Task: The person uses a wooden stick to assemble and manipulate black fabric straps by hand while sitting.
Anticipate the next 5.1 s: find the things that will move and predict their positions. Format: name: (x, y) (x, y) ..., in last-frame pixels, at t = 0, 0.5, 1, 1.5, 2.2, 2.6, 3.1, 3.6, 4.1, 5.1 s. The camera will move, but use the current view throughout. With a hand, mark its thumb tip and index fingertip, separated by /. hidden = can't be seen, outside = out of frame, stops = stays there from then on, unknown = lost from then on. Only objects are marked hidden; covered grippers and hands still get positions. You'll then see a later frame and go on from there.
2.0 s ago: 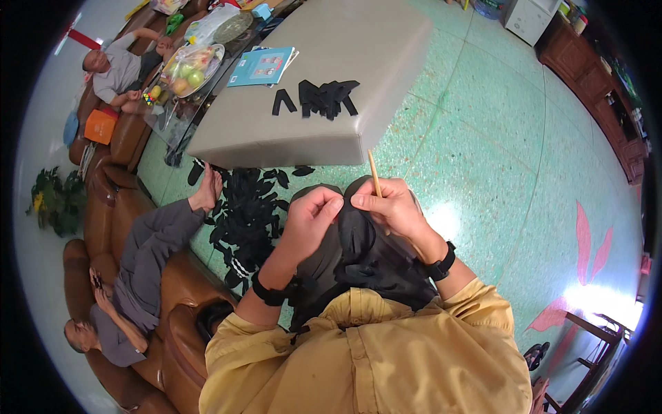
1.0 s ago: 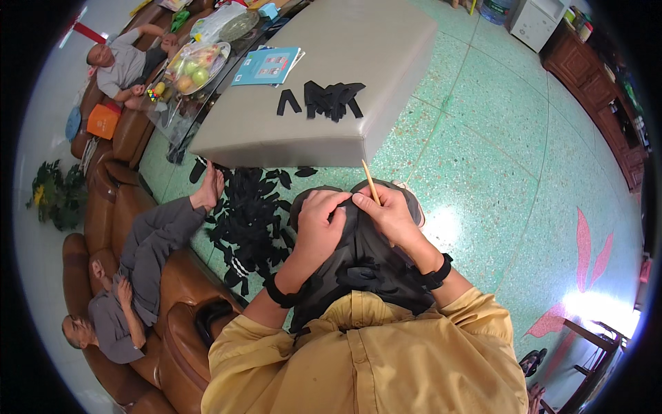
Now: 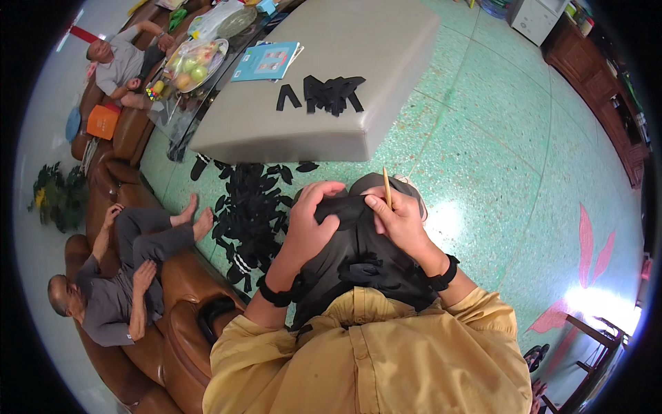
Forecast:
wooden stick: (389, 199) (390, 205) (389, 198) (399, 193) (385, 192) (386, 201) (379, 189) (396, 175) (365, 168) (353, 184)
black fabric strap: (343, 208) (352, 207) (354, 207) (355, 204) (359, 204) (354, 207) (363, 205) (369, 197) (346, 205) (347, 196)
left hand: (332, 211)/(337, 193) (348, 207)/(348, 196) (351, 199)/(349, 195) (346, 198)/(349, 188) (349, 197)/(347, 179) (346, 189)/(349, 180) (367, 204)/(371, 194) (353, 200)/(353, 199) (339, 188)/(330, 190) (334, 187)/(336, 186)
right hand: (369, 200)/(366, 200) (371, 201)/(362, 201) (366, 197)/(366, 193) (373, 193)/(372, 188) (371, 200)/(371, 192) (362, 201)/(363, 190) (375, 199)/(377, 197) (375, 184)/(381, 183) (344, 174)/(347, 168) (355, 186)/(353, 180)

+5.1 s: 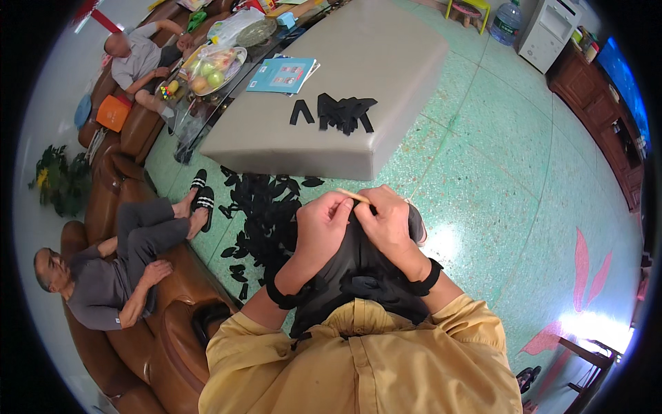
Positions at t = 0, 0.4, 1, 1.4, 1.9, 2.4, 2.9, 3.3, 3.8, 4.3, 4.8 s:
wooden stick: (364, 200) (374, 210) (391, 235) (405, 217) (423, 217) (419, 223) (412, 222) (406, 215) (382, 227) (390, 225) (391, 220)
black fabric strap: (357, 211) (350, 211) (355, 224) (360, 213) (370, 215) (369, 220) (367, 221) (361, 220) (357, 224) (346, 231) (353, 215)
left hand: (346, 202)/(347, 200) (338, 207)/(340, 209) (331, 219)/(337, 212) (329, 215)/(336, 208) (344, 215)/(346, 207) (342, 217)/(347, 213) (353, 217)/(357, 210) (357, 219)/(356, 215) (362, 224)/(357, 222) (345, 219)/(341, 219) (348, 219)/(342, 221)
right hand: (366, 202)/(364, 196) (365, 214)/(363, 206) (378, 217)/(377, 204) (383, 218)/(388, 210) (392, 215)/(396, 215) (387, 219)/(394, 222) (380, 220)/(388, 225) (374, 218)/(381, 221) (370, 228)/(372, 224) (371, 230)/(378, 230) (367, 221)/(375, 226)

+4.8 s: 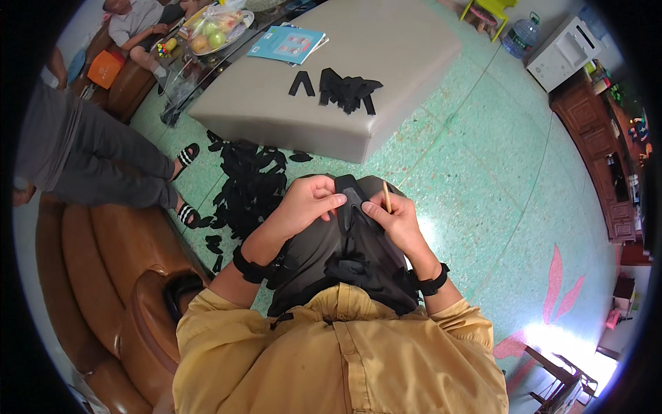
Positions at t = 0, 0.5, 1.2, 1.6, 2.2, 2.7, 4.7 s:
wooden stick: (389, 205) (400, 201) (378, 217) (421, 202) (464, 226) hidden (389, 161)
black fabric strap: (351, 195) (357, 191) (336, 185) (396, 191) (421, 202) (333, 156) (351, 141)
left hand: (345, 198)/(338, 199) (348, 201)/(348, 201) (332, 183)/(336, 183) (394, 196)/(389, 200) (404, 197)/(402, 196) (321, 158)/(316, 160) (349, 142)/(354, 136)
right hand: (364, 203)/(371, 209) (379, 187)/(374, 176) (374, 187)/(369, 191) (414, 201)/(415, 195) (445, 203)/(440, 207) (387, 302)/(385, 303) (369, 157)/(364, 145)

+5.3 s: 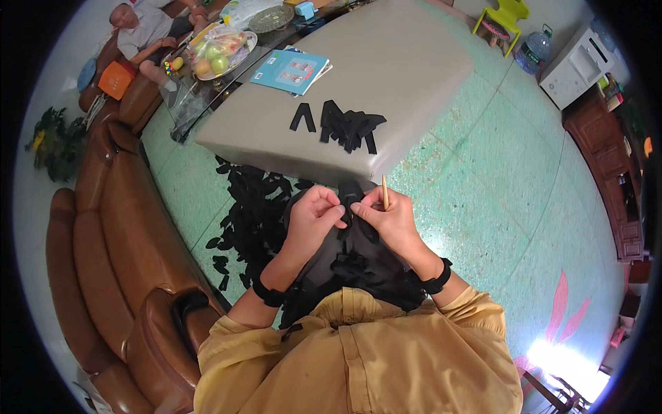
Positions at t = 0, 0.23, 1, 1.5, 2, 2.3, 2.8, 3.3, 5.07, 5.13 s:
wooden stick: (386, 203) (382, 203) (382, 202) (379, 194) (375, 192) (376, 190) (376, 195) (380, 200) stops
left hand: (344, 208)/(339, 203) (344, 205)/(339, 206) (340, 201)/(336, 200) (340, 201)/(334, 201) (343, 200)/(340, 195) (346, 201)/(346, 207) (341, 208)/(348, 214) (341, 232)/(351, 224) (340, 200)/(332, 198) (341, 199)/(333, 197)
right hand: (355, 206)/(363, 206) (353, 202)/(359, 202) (352, 202)/(357, 203) (350, 197)/(357, 196) (347, 191)/(351, 191) (350, 181)/(352, 186) (349, 201)/(356, 200) (352, 209)/(367, 207) (356, 191)/(360, 192) (357, 192)/(361, 189)

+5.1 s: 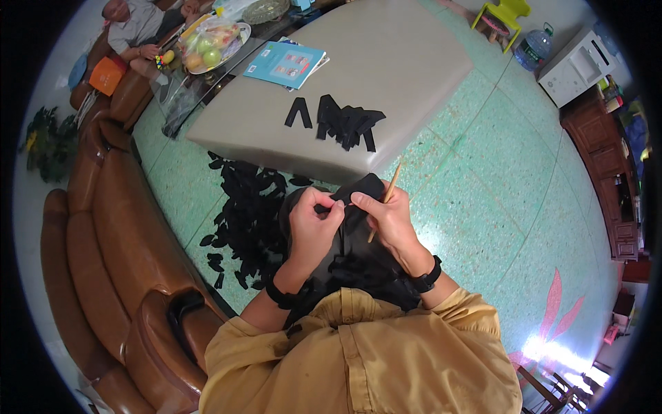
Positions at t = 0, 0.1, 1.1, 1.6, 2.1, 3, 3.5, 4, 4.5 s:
wooden stick: (385, 203) (387, 200) (371, 211) (402, 198) (398, 201) (390, 209) (381, 192) (371, 219) (361, 228)
black fabric strap: (358, 193) (359, 193) (345, 181) (382, 188) (375, 191) (372, 197) (344, 183) (336, 180) (326, 191)
left hand: (340, 201)/(332, 199) (341, 201)/(333, 198) (344, 200)/(342, 191) (354, 216)/(348, 207) (355, 216)/(347, 209) (348, 209)/(337, 206) (338, 203)/(338, 195) (334, 197)/(331, 192) (330, 195)/(332, 199)
right hand: (358, 193)/(362, 194) (358, 194)/(362, 191) (374, 209)/(378, 205) (371, 195)/(373, 194) (366, 196)/(369, 196) (362, 199)/(365, 200) (371, 187)/(377, 185) (349, 212)/(351, 221) (344, 230)/(352, 236)

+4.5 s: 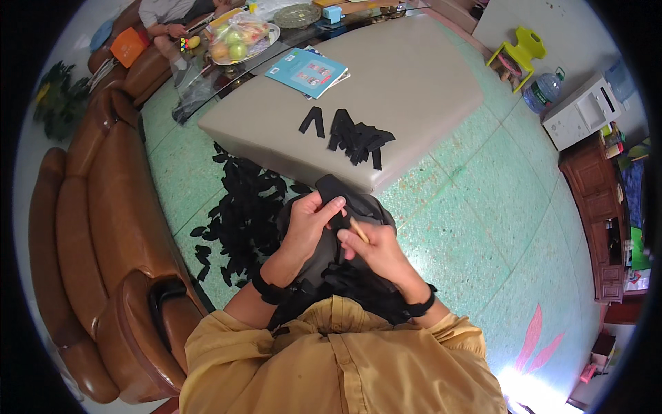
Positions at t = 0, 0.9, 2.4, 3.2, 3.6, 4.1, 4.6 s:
wooden stick: (364, 237) (368, 231) (375, 234) stops
black fabric strap: (336, 197) (343, 214) (332, 223) (346, 210) (341, 217) (335, 225) (332, 224)
left hand: (339, 201)/(340, 205) (350, 223)/(352, 225) (338, 226)/(337, 232) (345, 227)/(341, 226) (333, 219)/(331, 216) (341, 234)/(340, 237) (340, 230)/(340, 234)

